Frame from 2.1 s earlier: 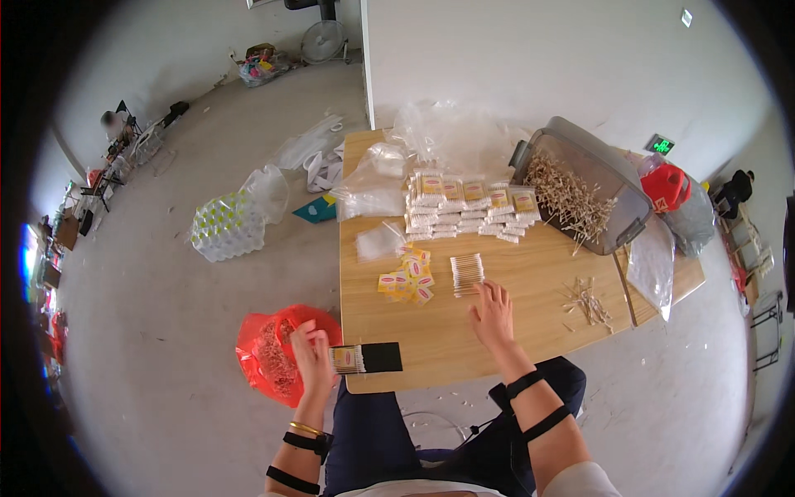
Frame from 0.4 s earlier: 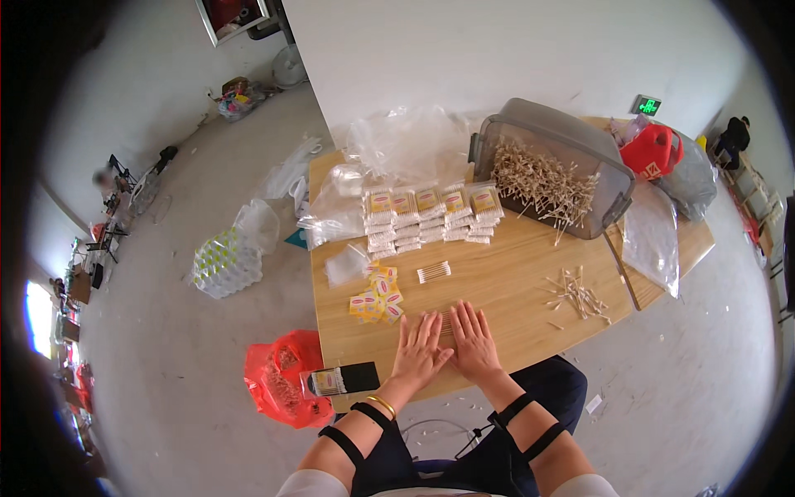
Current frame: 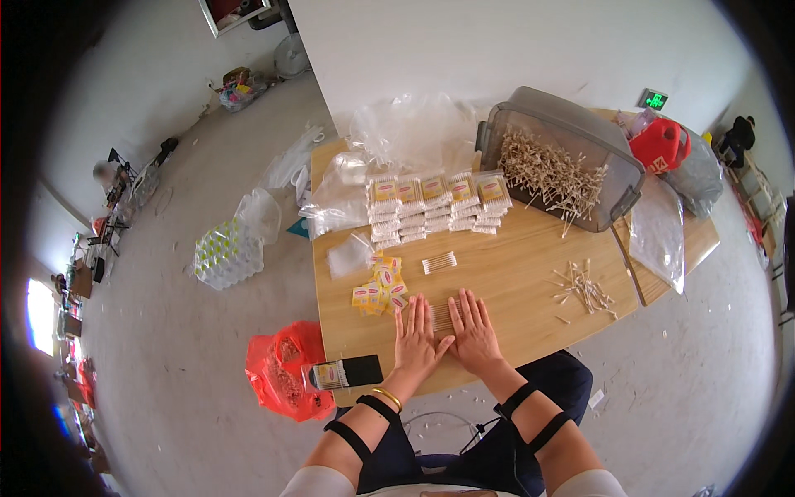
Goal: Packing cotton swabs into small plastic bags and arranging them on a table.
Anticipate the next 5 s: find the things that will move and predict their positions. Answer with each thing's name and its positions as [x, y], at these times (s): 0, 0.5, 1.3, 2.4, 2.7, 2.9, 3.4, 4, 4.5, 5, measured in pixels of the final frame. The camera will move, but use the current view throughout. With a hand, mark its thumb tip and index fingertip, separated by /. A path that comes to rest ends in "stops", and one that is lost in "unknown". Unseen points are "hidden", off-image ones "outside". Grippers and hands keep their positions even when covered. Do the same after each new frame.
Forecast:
row of cotton swabs: [441, 319] [446, 318] [449, 321] [440, 318] [444, 318] [450, 315] [376, 365] [357, 368] hidden hidden
small plastic bag with yellow label: [328, 375] [328, 375] [328, 375] [328, 375] [328, 375] [328, 375] [339, 372] [348, 371] [346, 371] [326, 374]
left hand: [455, 337]/[425, 301] [459, 339]/[438, 304] [457, 293]/[442, 273] [449, 336]/[423, 303] [452, 333]/[428, 301] [459, 334]/[437, 302] [319, 358]/[313, 358] [325, 352]/[339, 366] [325, 355]/[334, 366] [411, 327]/[398, 304]

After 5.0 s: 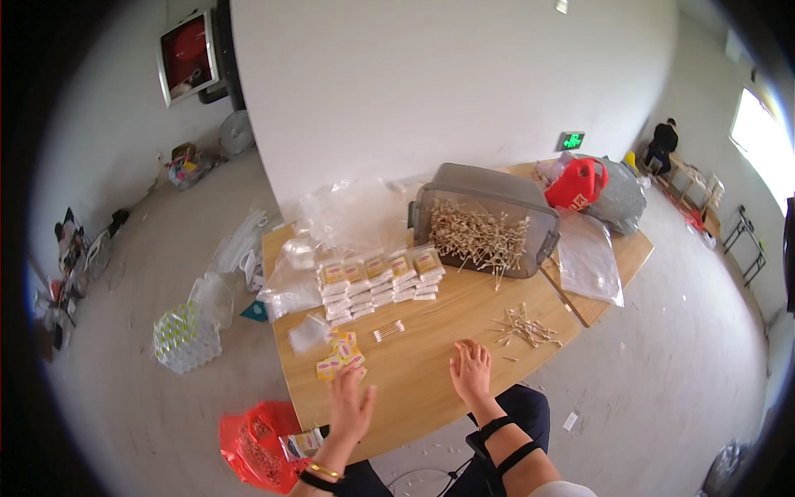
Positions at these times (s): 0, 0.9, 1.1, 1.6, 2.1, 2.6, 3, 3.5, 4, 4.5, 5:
handful of loose cotton swabs: hidden hidden [503, 261] [477, 294] [466, 314] [466, 314] [466, 314] hidden hidden hidden hidden
left hand: [374, 389]/[359, 370] [411, 364]/[392, 335] unknown
right hand: [451, 362]/[459, 344] [487, 264]/[513, 254] [493, 264]/[514, 252] [470, 302]/[483, 292] [506, 312]/[510, 300] [520, 297]/[521, 296] [500, 310]/[499, 307] [453, 332]/[455, 327] [433, 340]/[429, 329] [415, 353]/[413, 345] [450, 367]/[454, 350]

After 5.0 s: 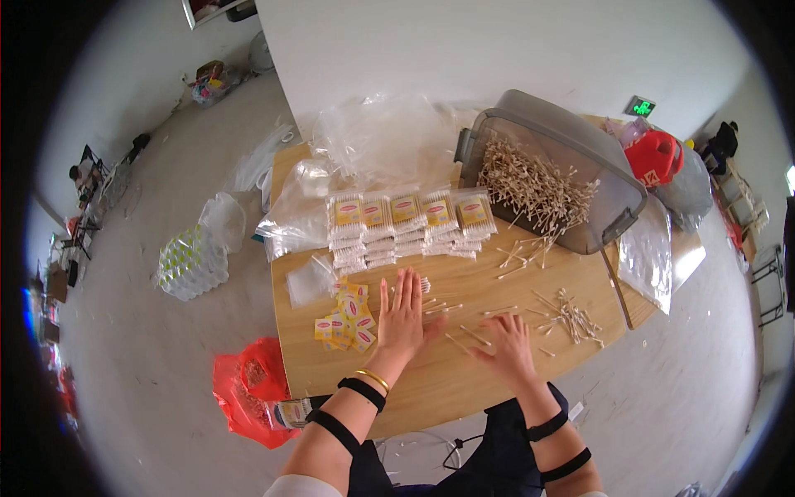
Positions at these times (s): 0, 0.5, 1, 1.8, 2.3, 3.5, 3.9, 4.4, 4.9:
row of cotton swabs: [414, 288] [415, 300] [415, 312] [437, 334] stops
small bunch of cotton swabs: [523, 253] [523, 253] [523, 253] [523, 253] [523, 253] [523, 253] [523, 253] [523, 253] [542, 246]
left hand: [444, 318]/[416, 274] [438, 332]/[420, 290] [433, 339]/[416, 302] [452, 359]/[437, 318] [459, 368]/[441, 324] [443, 361]/[417, 317] [448, 358]/[434, 314] stops
right hand: [475, 345]/[484, 326] [469, 351]/[471, 347] [461, 357]/[462, 352] [469, 300]/[468, 291] [453, 309]/[455, 307] [476, 309]/[476, 307] [487, 330]/[491, 320] [527, 315]/[535, 307] [531, 244]/[551, 244]

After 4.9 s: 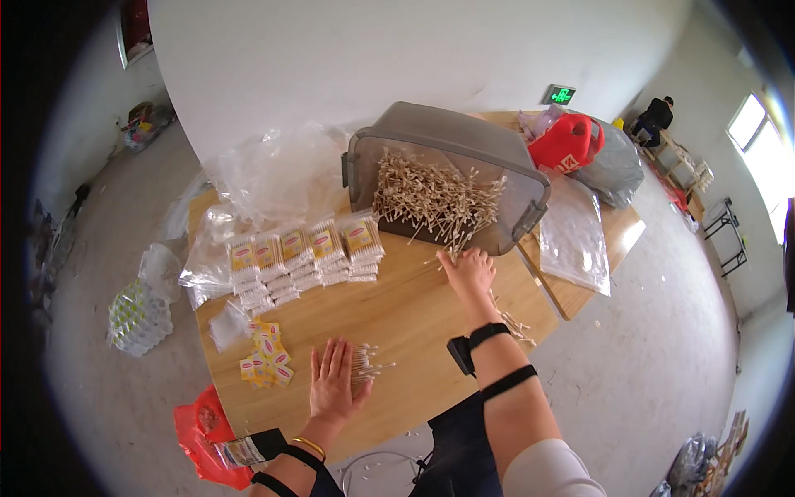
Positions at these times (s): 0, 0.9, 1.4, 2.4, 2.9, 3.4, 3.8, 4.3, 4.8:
row of cotton swabs: [359, 363] [365, 364] [369, 353] [365, 353] [361, 352] [363, 354] [360, 351] [357, 348] [354, 345]
small bunch of cotton swabs: [452, 255] [333, 336] [360, 337] [372, 320] [335, 337] hidden hidden hidden hidden
left hand: [369, 382]/[347, 344] [374, 384]/[348, 344] [381, 351]/[359, 309] [381, 353]/[353, 315] [374, 363]/[339, 322] [375, 366]/[351, 323] unknown
right hand: [443, 254]/[465, 250] [380, 330]/[370, 317] [401, 333]/[400, 324] [406, 313]/[409, 308] [380, 319]/[380, 314] [378, 315]/[371, 307] [411, 332]/[410, 321] [406, 333]/[407, 322] [402, 334]/[405, 322]

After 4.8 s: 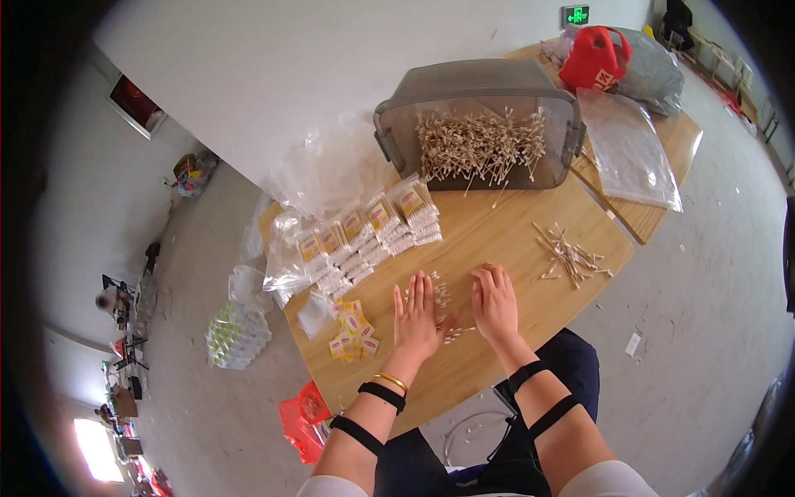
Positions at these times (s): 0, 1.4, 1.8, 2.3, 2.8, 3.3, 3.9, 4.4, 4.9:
left hand: [456, 313]/[424, 275] [459, 358]/[432, 319] [462, 374]/[439, 337] [463, 363]/[435, 325] [448, 346]/[419, 302] [432, 331]/[407, 302] [477, 346]/[440, 305] unknown
right hand: [476, 285]/[477, 273] [450, 308]/[446, 293] [483, 306]/[482, 291] [480, 305]/[479, 291] [483, 304]/[482, 290] [452, 329]/[451, 303] [486, 312]/[487, 286] stops

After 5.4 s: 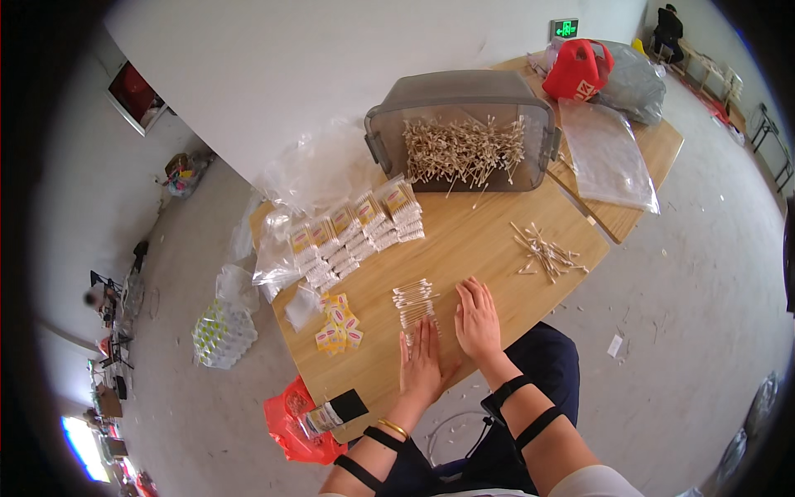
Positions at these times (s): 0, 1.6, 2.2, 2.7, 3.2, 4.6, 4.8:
row of cotton swabs: [416, 311] [427, 328] [433, 332] [428, 336] [434, 340] [353, 401] [349, 405]
small plastic bag with yellow label: [322, 419] [322, 419] [322, 419] [322, 419] [322, 419] [344, 407] [340, 410]
left hand: [459, 356]/[428, 318] [452, 350]/[424, 317] [453, 353]/[430, 321] [439, 354]/[399, 327] [452, 355]/[423, 323] [320, 394]/[340, 403] [312, 399]/[334, 409]
right hand: [461, 305]/[462, 284] [464, 305]/[463, 284] [452, 317]/[437, 304] [438, 354]/[439, 312] [434, 359]/[429, 319] [364, 414]/[349, 384] [354, 425]/[346, 387]

